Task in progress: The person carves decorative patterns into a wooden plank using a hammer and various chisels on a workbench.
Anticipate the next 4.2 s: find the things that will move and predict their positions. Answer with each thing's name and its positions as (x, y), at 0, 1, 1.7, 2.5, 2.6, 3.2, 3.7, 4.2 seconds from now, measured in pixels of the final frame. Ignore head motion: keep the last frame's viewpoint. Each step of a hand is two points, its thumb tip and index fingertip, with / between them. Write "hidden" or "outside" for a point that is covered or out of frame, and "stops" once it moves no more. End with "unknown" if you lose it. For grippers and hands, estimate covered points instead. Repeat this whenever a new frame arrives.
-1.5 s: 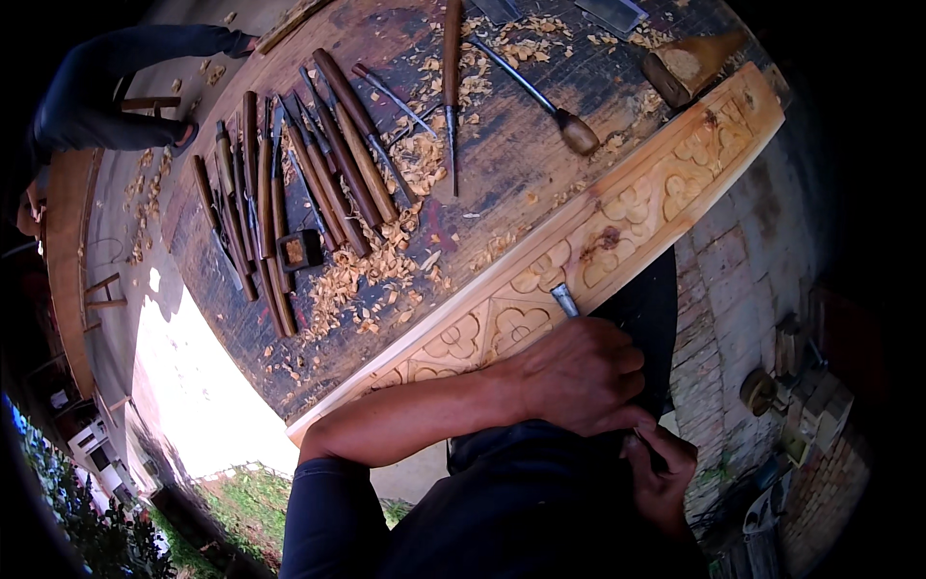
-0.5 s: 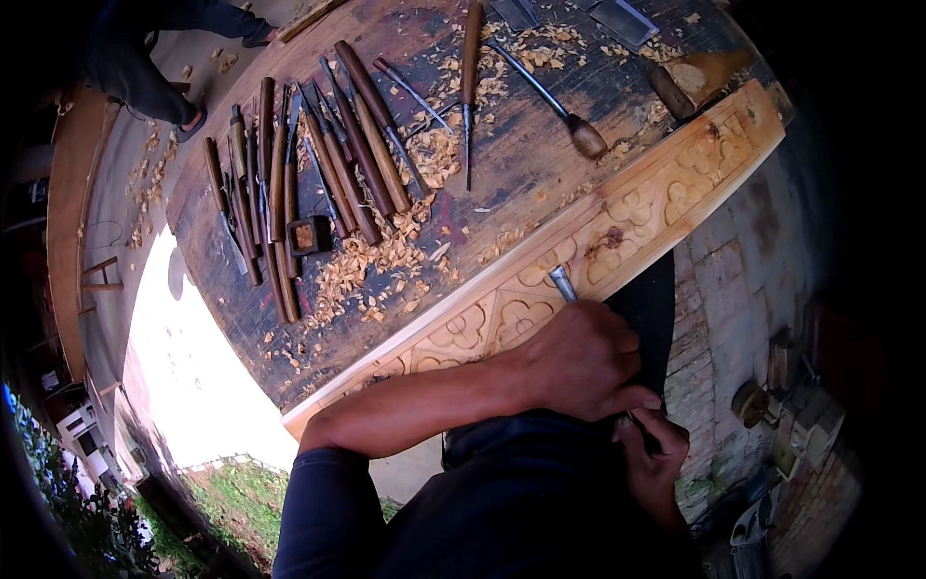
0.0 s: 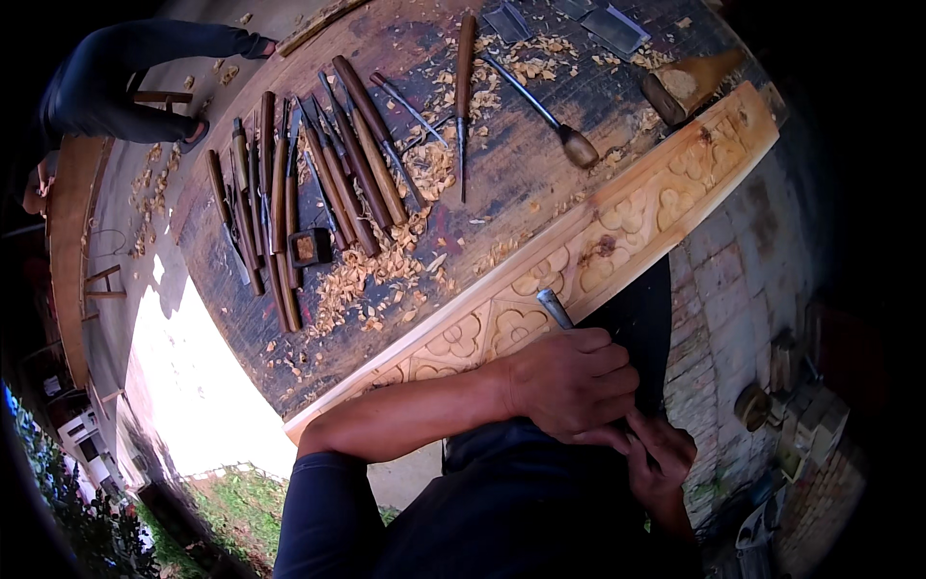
left hand: (621, 446)/(608, 401) (634, 416)/(610, 386) (639, 409)/(609, 381) (642, 393)/(606, 371) (635, 406)/(610, 379) (636, 417)/(616, 385) (644, 409)/(619, 376) (631, 419)/(624, 380)
right hand: (629, 429)/(630, 404) (641, 434)/(637, 404) (643, 433)/(642, 403) (637, 419)/(635, 392) (639, 423)/(637, 395) (648, 431)/(646, 399) (659, 419)/(653, 386) (639, 422)/(641, 388)

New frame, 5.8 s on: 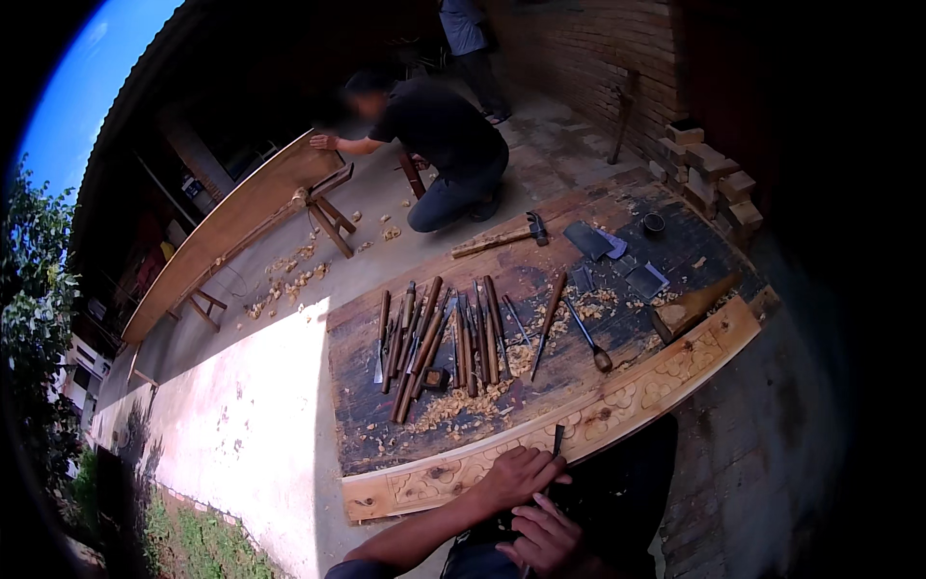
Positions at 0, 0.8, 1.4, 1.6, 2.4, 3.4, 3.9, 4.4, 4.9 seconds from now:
long steel carving chisel with dark handle: (557, 446) (563, 461) (559, 459) (559, 459) (560, 464) (562, 462) (571, 462) (561, 466) (560, 462)
left hand: (567, 476)/(558, 463) (566, 490)/(551, 484) (563, 483)/(548, 480) (563, 484)/(549, 481) (562, 487)/(551, 482) (567, 484)/(552, 483) (573, 489)/(563, 481) (563, 489)/(553, 488) (566, 484)/(551, 483)
right hand: (502, 545)/(521, 539) (482, 575)/(506, 571) (483, 574)/(507, 568) (483, 574)/(510, 568) (484, 574)/(512, 568) (491, 573)/(517, 569) (507, 575)/(531, 570) outside/(522, 574) (495, 576)/(520, 570)

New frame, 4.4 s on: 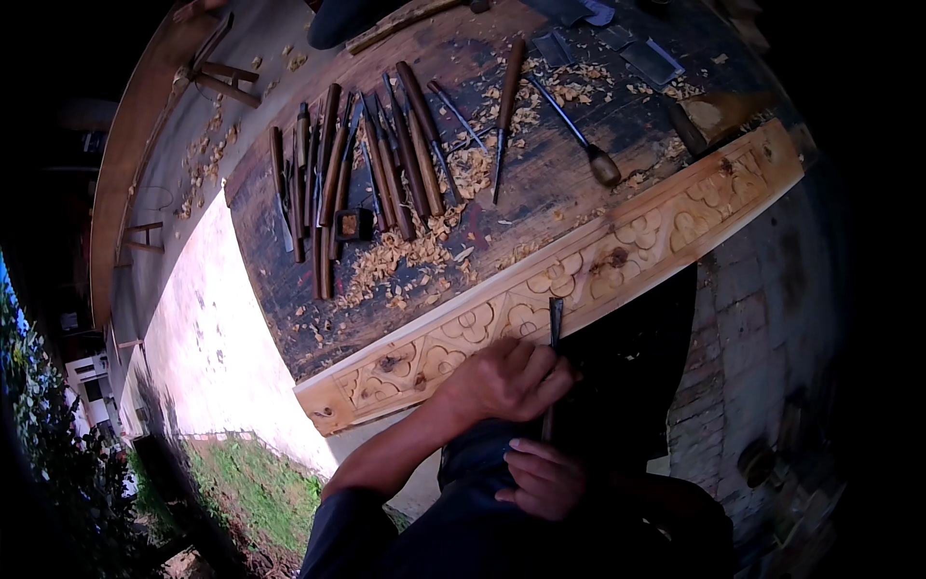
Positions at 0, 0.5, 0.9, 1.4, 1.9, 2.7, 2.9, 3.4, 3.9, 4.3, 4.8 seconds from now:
left hand: (562, 366)/(549, 368) (566, 358)/(545, 362) (563, 357)/(542, 362) (562, 355)/(549, 352) (562, 364)/(569, 353) (562, 364)/(570, 355) (560, 363)/(568, 352) stops
right hand: (496, 495)/(525, 483) (494, 490)/(522, 480) (489, 487)/(520, 477) (496, 481)/(525, 470) (556, 484)/(575, 438) (573, 470)/(578, 433) (575, 465)/(577, 430) (580, 471)/(580, 435) (579, 471)/(577, 437) (578, 466)/(578, 434) (576, 460)/(572, 430)

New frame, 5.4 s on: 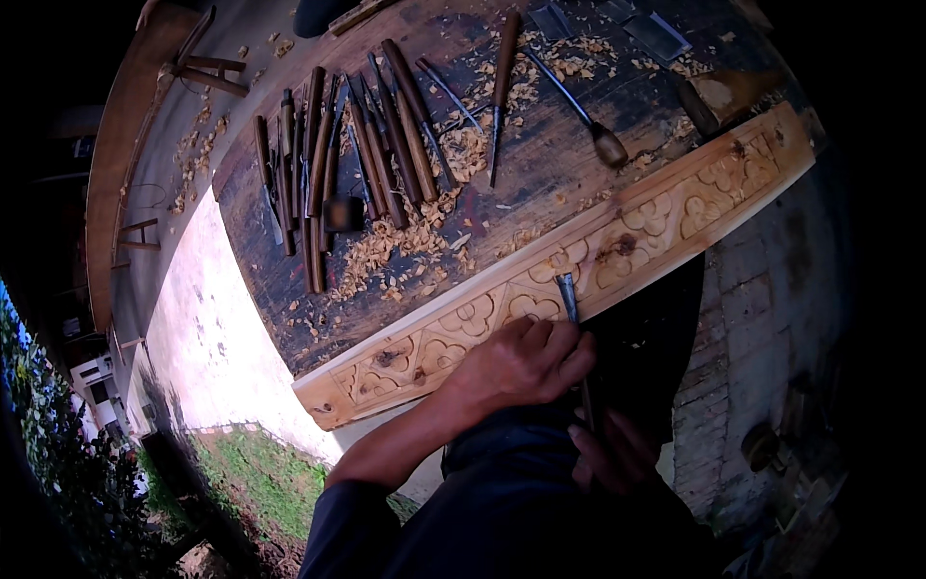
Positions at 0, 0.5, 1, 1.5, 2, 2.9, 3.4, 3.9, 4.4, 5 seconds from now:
long steel carving chisel with dark handle: (572, 308) (569, 307) (574, 304) (584, 333) (592, 328) (588, 319) (586, 315) (587, 311) (585, 303) (597, 318)
left hand: (566, 345)/(576, 337) (561, 350)/(576, 332) (565, 345)/(584, 322) (585, 358)/(601, 344) (583, 368)/(605, 350) (583, 362)/(599, 342) (583, 357)/(598, 340) (585, 356)/(598, 337) (584, 356)/(602, 331) (586, 362)/(611, 339)
right hand: (581, 452)/(574, 425) (573, 447)/(569, 425) (604, 436)/(595, 419) (612, 466)/(622, 441) (628, 455)/(638, 415) (634, 455)/(631, 418) (629, 450)/(629, 411) (627, 441)/(626, 406) (630, 434)/(630, 400) (645, 440)/(646, 412)

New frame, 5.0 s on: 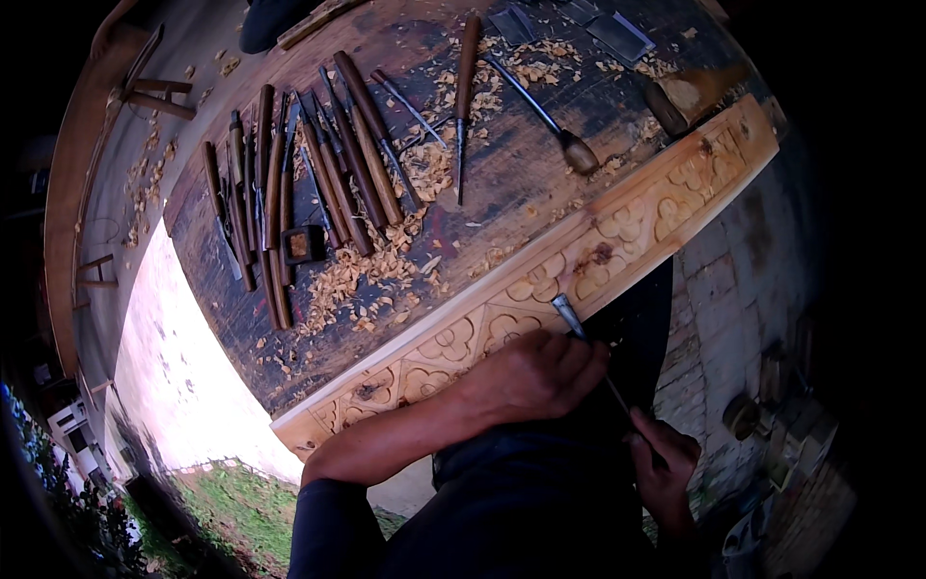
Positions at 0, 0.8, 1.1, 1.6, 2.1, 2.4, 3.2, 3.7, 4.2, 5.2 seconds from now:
long steel carving chisel with dark handle: (574, 324) (571, 317) (566, 314) (560, 318) (608, 281) (589, 278) stops
left hand: (569, 370)/(592, 345) (571, 364)/(595, 337) (569, 362)/(592, 332) (566, 358)/(595, 328) (681, 329)/(702, 293) (687, 302)/(693, 262) (679, 290)/(692, 241) (678, 287)/(688, 239) (684, 280)/(686, 252) (698, 278)/(683, 261)
right hand: (635, 435)/(634, 409) (642, 432)/(638, 401) (644, 422)/(639, 394) (645, 412)/(641, 383) (725, 355)/(718, 328) (727, 308)/(712, 280) (736, 272)/(717, 250) (736, 267)/(716, 245) (738, 262)/(715, 243) (739, 259)/(716, 242)

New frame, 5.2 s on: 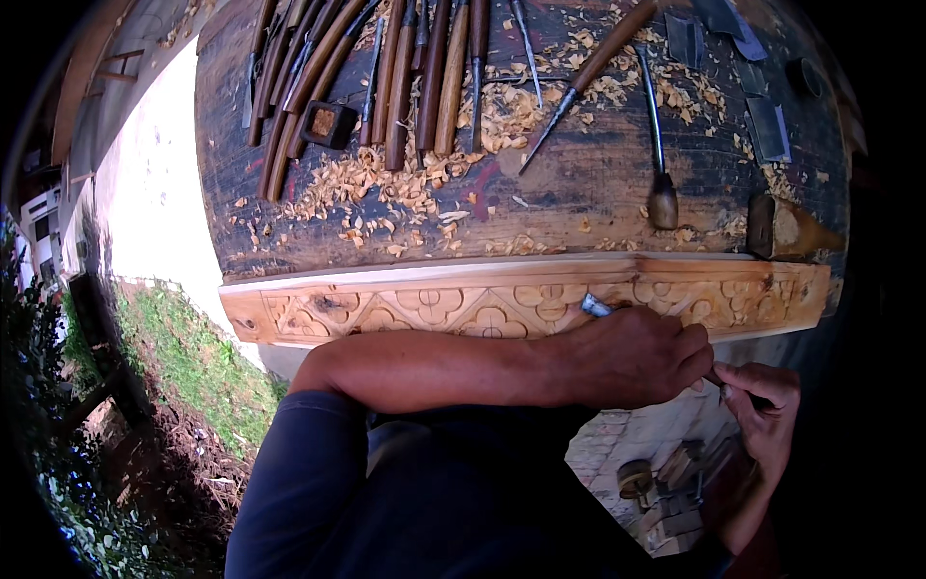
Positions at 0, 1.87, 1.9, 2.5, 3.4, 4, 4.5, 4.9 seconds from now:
long steel carving chisel with dark handle: (599, 308) (595, 312) (595, 312) (593, 311) (581, 305) (593, 314) (579, 306) (592, 312)
left hand: (683, 381)/(682, 359) (680, 392)/(683, 361) (680, 392)/(681, 361) (680, 392)/(665, 366) (667, 393)/(658, 373) (665, 401)/(663, 376) (667, 401)/(657, 371) (671, 403)/(664, 376)
right hand: (724, 390)/(719, 365) (717, 400)/(713, 374) (717, 400)/(712, 374) (710, 400)/(705, 375) (694, 402)/(691, 377) (699, 414)/(696, 388) (695, 405)/(689, 380) (707, 410)/(700, 386)

